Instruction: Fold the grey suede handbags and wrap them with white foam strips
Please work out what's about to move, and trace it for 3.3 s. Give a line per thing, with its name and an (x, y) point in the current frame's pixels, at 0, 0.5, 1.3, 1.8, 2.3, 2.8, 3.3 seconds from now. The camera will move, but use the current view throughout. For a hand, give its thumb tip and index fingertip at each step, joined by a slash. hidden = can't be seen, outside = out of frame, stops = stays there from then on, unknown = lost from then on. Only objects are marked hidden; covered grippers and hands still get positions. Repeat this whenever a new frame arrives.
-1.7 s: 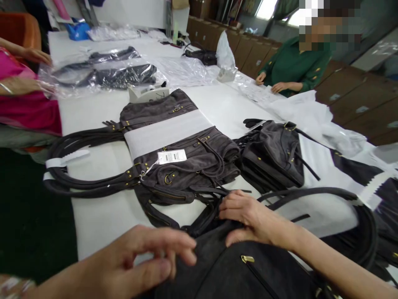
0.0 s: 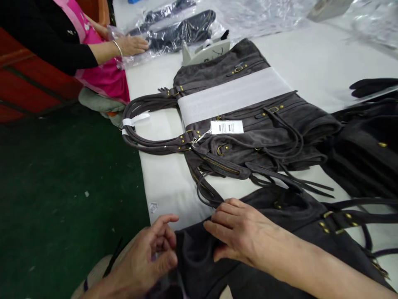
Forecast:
grey suede handbag: (280, 249) (290, 226) outside outside outside outside outside
left hand: (176, 259)/(179, 217) (192, 240)/(194, 224) (204, 259)/(230, 244) (205, 283)/(223, 245) outside outside outside
right hand: (208, 258)/(206, 231) (204, 219)/(206, 211) (289, 290)/(280, 256) outside outside outside outside

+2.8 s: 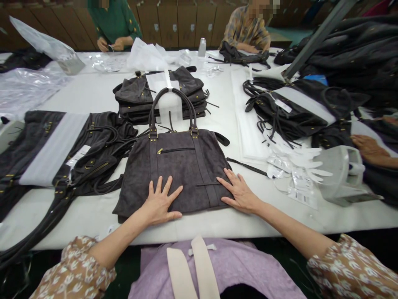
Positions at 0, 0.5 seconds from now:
right hand: (222, 197)/(218, 178) (222, 245)/(206, 237)

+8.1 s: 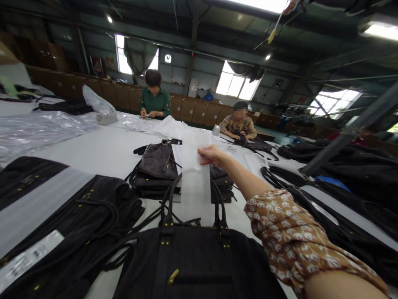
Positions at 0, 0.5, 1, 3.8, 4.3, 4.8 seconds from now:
white foam strip: (196, 181) (192, 177) outside (193, 272) outside outside
right hand: (196, 150)/(198, 153) (193, 146)/(194, 148) outside (190, 251)/(189, 229) (199, 281)/(201, 242) outside

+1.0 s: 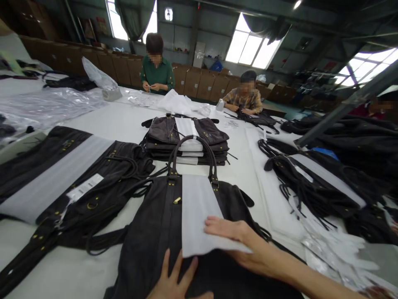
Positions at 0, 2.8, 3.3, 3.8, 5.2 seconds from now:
white foam strip: (201, 216) (194, 200) (200, 212) (203, 248) (203, 269)
right hand: (217, 241)/(203, 230) (191, 187)/(191, 176) (197, 198)/(200, 182) (254, 265)/(245, 242) outside

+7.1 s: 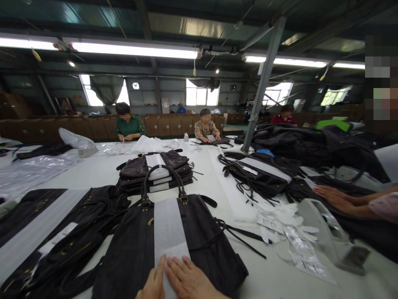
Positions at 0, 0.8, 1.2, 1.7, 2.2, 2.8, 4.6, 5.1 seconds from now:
white foam strip: (170, 237) (167, 237) (171, 248) (171, 246) (170, 244) (169, 237) hidden hidden
piece of clear tape: hidden hidden hidden hidden hidden hidden (369, 263) (370, 275)
right hand: outside/(165, 267) (171, 292)/(161, 267) (191, 255)/(186, 244) (211, 241)/(204, 235) (169, 250)/(172, 246) (169, 240)/(172, 242) (374, 271)/(378, 279) (372, 272)/(372, 281)

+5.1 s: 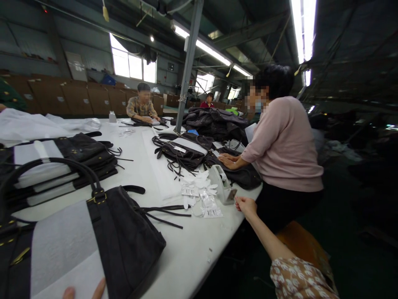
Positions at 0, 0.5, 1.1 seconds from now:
piece of clear tape: (234, 199) (193, 205) (31, 277)
right hand: (235, 197)/(235, 201) (196, 205)/(198, 210) (47, 272)/(44, 275)

